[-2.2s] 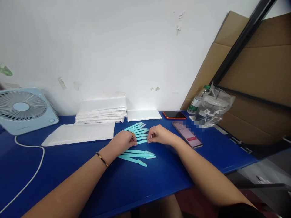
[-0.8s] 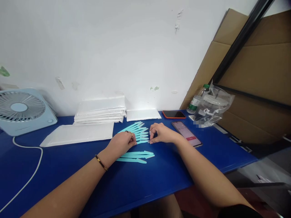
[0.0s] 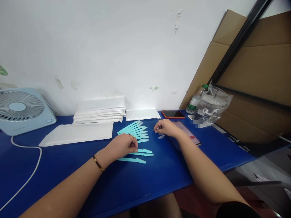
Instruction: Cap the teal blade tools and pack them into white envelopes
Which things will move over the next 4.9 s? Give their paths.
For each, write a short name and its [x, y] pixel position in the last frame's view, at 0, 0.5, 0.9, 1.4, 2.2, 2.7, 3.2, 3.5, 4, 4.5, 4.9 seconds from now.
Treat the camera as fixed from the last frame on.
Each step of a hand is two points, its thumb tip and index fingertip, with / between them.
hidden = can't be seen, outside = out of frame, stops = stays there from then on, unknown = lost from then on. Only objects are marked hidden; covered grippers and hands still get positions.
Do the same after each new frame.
teal blade tool: [140, 150] [139, 143] [139, 143] [141, 143] hidden hidden hidden hidden hidden hidden hidden
teal blade tool: [139, 154] [139, 154] [139, 154] [141, 154] [140, 147] stops
teal blade tool: [130, 160] [130, 160] [130, 160] [130, 160] [130, 160] [130, 160] [130, 160] [130, 160] [137, 157] [139, 154] [139, 154]
clear plastic blade cap: [156, 131] [147, 142] [147, 142] hidden hidden hidden hidden hidden hidden hidden hidden
clear plastic blade cap: [161, 137] [162, 138] [162, 138] [163, 139] [152, 144] [150, 145] [147, 145] hidden hidden hidden hidden
clear plastic blade cap: hidden hidden hidden hidden hidden hidden hidden [161, 134] [158, 142] [155, 145] [157, 147]
left hand: [138, 150]/[136, 151] [137, 144]/[135, 146] [137, 144]/[135, 146] [140, 155]/[138, 153] [138, 146]/[135, 151] [138, 147]/[136, 150] [139, 149]/[138, 150] [140, 147]/[138, 146] [137, 160]/[135, 159] [139, 156]/[136, 156] [139, 156]/[136, 156]
right hand: [157, 132]/[155, 132] [148, 147]/[147, 141] [148, 144]/[147, 142] [166, 139]/[163, 137] [156, 146]/[155, 144] [154, 147]/[154, 145] [151, 146]/[149, 146] [159, 133]/[157, 133] [160, 142]/[159, 142] [160, 146]/[158, 144] [158, 147]/[157, 144]

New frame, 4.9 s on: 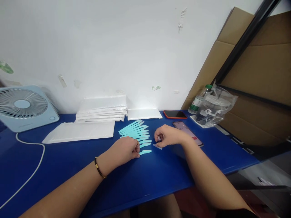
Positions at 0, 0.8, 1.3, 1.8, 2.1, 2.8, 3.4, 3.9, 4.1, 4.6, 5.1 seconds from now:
bunch of teal blade tools: [136, 132] [136, 132] [136, 132] [139, 139] [141, 137] [140, 137] [138, 139] [138, 144] [141, 134] [136, 141] [137, 149]
clear plastic blade cap: [158, 147] [154, 143] [151, 149] hidden hidden hidden hidden hidden hidden hidden hidden
left hand: [140, 155]/[137, 155] [139, 156]/[137, 156] [142, 152]/[141, 153] [139, 152]/[132, 122] [140, 150]/[137, 125] unknown
right hand: [160, 147]/[159, 144] [159, 144]/[157, 145] [156, 151]/[152, 150] [156, 155]/[145, 129] [151, 150]/[143, 122] [146, 127]/[134, 127] [140, 136]/[137, 131] [146, 146]/[141, 141] [138, 129]/[138, 120] [126, 135]/[124, 123] [133, 130]/[137, 136]

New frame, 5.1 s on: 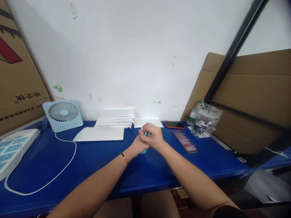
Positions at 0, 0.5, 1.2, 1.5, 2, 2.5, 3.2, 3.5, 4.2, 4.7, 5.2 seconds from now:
white padded envelope: [100, 134] [100, 134] [100, 134] [100, 134] [97, 134] [119, 113] [140, 151] [142, 139] [133, 140] [132, 140] [127, 144]
bunch of teal blade tools: [145, 140] [148, 134] [153, 129] [156, 131] [161, 132] [167, 130] [170, 129] [171, 127] [160, 126] [156, 128] hidden
left hand: [151, 144]/[150, 141] [154, 142]/[147, 145] [153, 145]/[153, 139] [158, 147]/[148, 151] [124, 144]/[129, 129] [118, 113]/[115, 108] [135, 156]/[148, 139] [143, 143]/[145, 136] [149, 140]/[149, 127] [143, 137]/[144, 132] [145, 148]/[147, 134]
right hand: [141, 131]/[144, 135] [149, 121]/[150, 122] [145, 127]/[146, 131] [154, 138]/[150, 135] [163, 120]/[164, 126] [170, 120]/[171, 124] [173, 119]/[174, 123] [174, 117]/[174, 123] [158, 121]/[153, 120] [165, 121]/[162, 115] [150, 126]/[145, 124]

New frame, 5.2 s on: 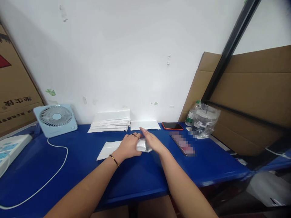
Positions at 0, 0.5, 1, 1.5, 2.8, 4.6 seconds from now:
white padded envelope: [123, 148] [125, 152] [134, 167] [132, 165] [132, 158] hidden
left hand: [140, 152]/[142, 137] [131, 164]/[136, 150] [128, 200]/[131, 195] [126, 200]/[129, 200] [124, 169]/[123, 164] [121, 143]/[122, 139]
right hand: [145, 129]/[140, 127] [152, 151]/[148, 152] [137, 185]/[135, 166] [129, 181]/[126, 168] [134, 177]/[133, 175] unknown

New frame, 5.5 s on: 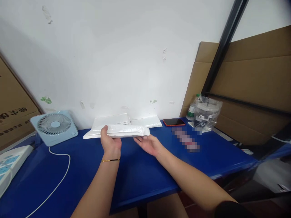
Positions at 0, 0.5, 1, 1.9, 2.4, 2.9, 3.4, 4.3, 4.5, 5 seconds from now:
white padded envelope: [126, 131] [132, 128] [118, 132] [95, 147] stops
bunch of teal blade tools: hidden hidden [157, 134] [150, 141] [152, 142] [149, 153] [143, 154] stops
teal blade tool: hidden hidden hidden hidden [156, 136] [160, 133] [140, 133] stops
teal blade tool: hidden hidden hidden hidden hidden hidden hidden [143, 148] [144, 148] [140, 140]
left hand: [108, 125]/[108, 122] [138, 123]/[126, 113] [120, 126]/[114, 119] [132, 147]/[125, 127] [152, 147]/[150, 137] [151, 161]/[149, 146] [139, 137]/[138, 136] [143, 144]/[141, 145] [143, 146]/[141, 147] [138, 141]/[137, 142]
right hand: [145, 136]/[143, 130] [153, 129]/[152, 128] [162, 127]/[162, 129] [162, 127]/[160, 128] [159, 127]/[158, 127] [167, 128]/[166, 131] [144, 132]/[145, 132] [151, 147]/[150, 145] [150, 147]/[150, 145] [152, 141]/[152, 139]

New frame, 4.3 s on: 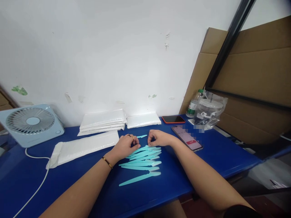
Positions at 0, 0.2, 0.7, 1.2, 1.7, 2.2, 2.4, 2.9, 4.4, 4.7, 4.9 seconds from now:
teal blade tool: [140, 149] [141, 148] [137, 139] hidden hidden hidden hidden hidden hidden hidden hidden
teal blade tool: hidden hidden [140, 151] [142, 147] [140, 143] hidden hidden hidden hidden hidden hidden
teal blade tool: hidden hidden hidden hidden [143, 153] [144, 151] [143, 149] [139, 141] hidden hidden hidden
teal blade tool: hidden hidden hidden hidden hidden hidden hidden hidden [147, 151] [143, 149] [141, 147]
left hand: [140, 144]/[138, 145] [141, 146]/[138, 147] [135, 141]/[134, 141] [140, 147]/[139, 148] [137, 143]/[135, 145] [142, 146]/[139, 148] [141, 149]/[140, 151] [138, 143]/[136, 143] [136, 143]/[134, 143] [143, 151]/[141, 150] [137, 149]/[135, 148]
right hand: [150, 147]/[149, 146] [149, 148]/[148, 146] [150, 140]/[151, 138] [149, 148]/[148, 145] [153, 141]/[152, 141] [156, 150]/[156, 148] [151, 149]/[152, 147] [154, 146]/[153, 143] [155, 141]/[155, 140] [154, 152]/[154, 148] [154, 147]/[155, 145]

